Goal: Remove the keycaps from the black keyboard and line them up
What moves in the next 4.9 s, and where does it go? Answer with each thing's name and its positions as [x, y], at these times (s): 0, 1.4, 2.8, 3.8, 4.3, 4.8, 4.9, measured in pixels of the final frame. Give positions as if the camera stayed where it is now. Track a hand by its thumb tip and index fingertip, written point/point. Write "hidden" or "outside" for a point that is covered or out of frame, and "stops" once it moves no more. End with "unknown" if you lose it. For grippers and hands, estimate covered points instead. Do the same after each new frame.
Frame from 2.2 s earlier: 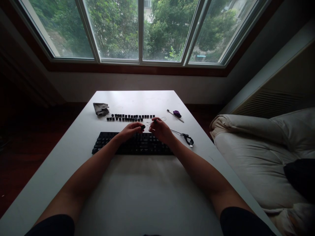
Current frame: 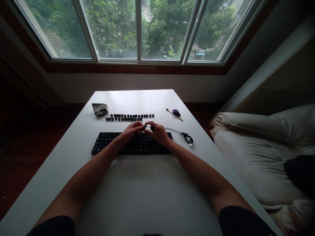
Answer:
wide black keycap: [145, 127] [148, 122] [144, 119] stops
left hand: [144, 127]/[143, 127] [140, 128]/[139, 129] [139, 132]/[140, 132] [139, 131]/[138, 131] [141, 127]/[141, 129] stops
right hand: [145, 131]/[145, 125] [151, 124]/[152, 122] [146, 120]/[147, 117] [152, 124]/[152, 125] [149, 129]/[149, 126] [153, 121]/[151, 120] [153, 120]/[152, 120]

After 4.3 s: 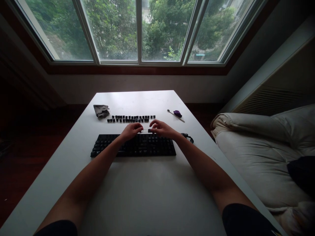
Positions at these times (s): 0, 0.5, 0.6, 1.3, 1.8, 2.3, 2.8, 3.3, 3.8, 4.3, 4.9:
wire keycap puller: [150, 130] [150, 125] [151, 125] [152, 127] [150, 131] [151, 131] [154, 127] [153, 127] [154, 126] stops
left hand: [143, 128]/[143, 130] [145, 129]/[146, 129] [145, 129]/[145, 131] [144, 136]/[146, 136] [145, 136]/[145, 136] [147, 138]/[147, 137] [148, 137]/[149, 137] [148, 137]/[149, 135] [149, 134]/[149, 133] [147, 135]/[151, 132] [149, 137]/[151, 134]
right hand: [151, 131]/[150, 128] [154, 122]/[153, 122] [155, 122]/[154, 122] [152, 129]/[151, 129] [152, 135]/[150, 134] [152, 135]/[150, 133] [153, 131]/[152, 130] [152, 131]/[151, 130] [151, 129]/[152, 128] stops

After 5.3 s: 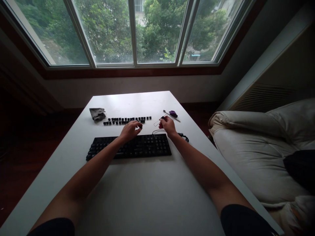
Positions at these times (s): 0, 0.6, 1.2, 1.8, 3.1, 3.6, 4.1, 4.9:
wire keycap puller: [161, 119] [165, 120] [165, 120] [165, 120] [163, 120] [149, 127] [148, 130] [151, 128]
small black keycap: [140, 126] [147, 120] stops
left hand: [140, 129]/[142, 127] [148, 122]/[148, 121] [149, 122]/[149, 121] [148, 123]/[150, 122] [148, 122]/[148, 119] [145, 135]/[146, 134] [146, 136]/[148, 135] [148, 140]/[149, 138]
right hand: [160, 119]/[161, 120] [164, 120]/[165, 121] [164, 120]/[165, 121] [164, 120]/[165, 121] [163, 119]/[164, 121] [149, 133]/[149, 131] [149, 135]/[148, 134] [150, 132]/[150, 132]

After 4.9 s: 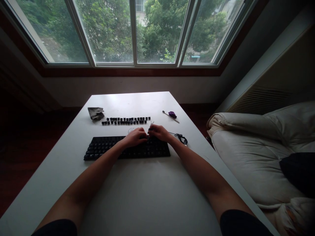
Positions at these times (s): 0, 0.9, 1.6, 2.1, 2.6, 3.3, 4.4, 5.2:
wire keycap puller: [150, 128] [148, 131] [150, 127] [152, 125] [152, 125] [160, 122] [164, 121] [163, 121]
small black keycap: hidden hidden [147, 133] [146, 131] [146, 133] [142, 130] [139, 126] [141, 128]
left hand: [147, 141]/[147, 139] [146, 140]/[146, 139] [146, 137]/[146, 135] [145, 135]/[147, 130] [145, 136]/[148, 134] [141, 134]/[143, 129] [142, 130]/[141, 128] [143, 131]/[144, 127]
right hand: [149, 133]/[149, 133] [147, 136]/[148, 135] [148, 131]/[150, 131] [148, 129]/[150, 129] [149, 127]/[151, 128] [156, 121]/[159, 122] [162, 120]/[164, 121] [161, 120]/[163, 122]

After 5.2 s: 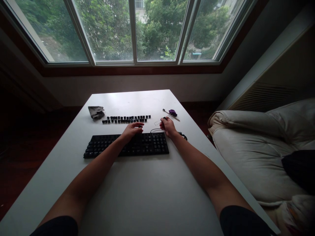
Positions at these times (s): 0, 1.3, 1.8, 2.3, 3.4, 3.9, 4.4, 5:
wire keycap puller: [163, 119] [163, 120] [163, 120] [162, 120] [161, 120] [153, 125] [149, 129] [150, 128]
small black keycap: [141, 127] [148, 121] [149, 118] [150, 118] [148, 120] stops
left hand: [143, 129]/[144, 125] [148, 121]/[150, 121] [149, 119]/[151, 118] [150, 118]/[151, 118] [146, 118]/[148, 119] [146, 131]/[148, 132] [147, 134]/[148, 135] [147, 134]/[148, 135]
right hand: [161, 118]/[163, 120] [161, 118]/[163, 120] [161, 118]/[163, 120] [159, 119]/[161, 121] [158, 120]/[160, 121] [152, 129]/[152, 128] [150, 133]/[150, 133] [150, 132]/[149, 133]

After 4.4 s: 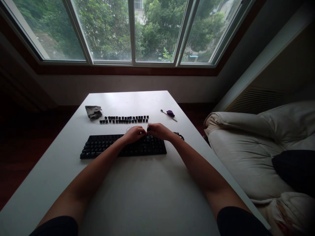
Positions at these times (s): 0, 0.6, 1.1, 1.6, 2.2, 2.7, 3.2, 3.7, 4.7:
wire keycap puller: [148, 129] [148, 128] [149, 131] [149, 132] [149, 131] [152, 129] [154, 128] [155, 126] [159, 125]
left hand: [145, 134]/[146, 135] [145, 134]/[146, 135] [145, 135]/[146, 135] [146, 135]/[146, 136] [146, 137]/[146, 137] [146, 137]/[147, 138] [148, 136]/[149, 134] [149, 136]/[149, 133] [149, 131]/[151, 130]
right hand: [149, 133]/[148, 133] [149, 133]/[148, 133] [149, 135]/[148, 133] [149, 135]/[147, 134] [149, 135]/[148, 134] [151, 132]/[150, 132] [151, 131]/[152, 131] [153, 128]/[154, 130] [157, 125]/[157, 128]

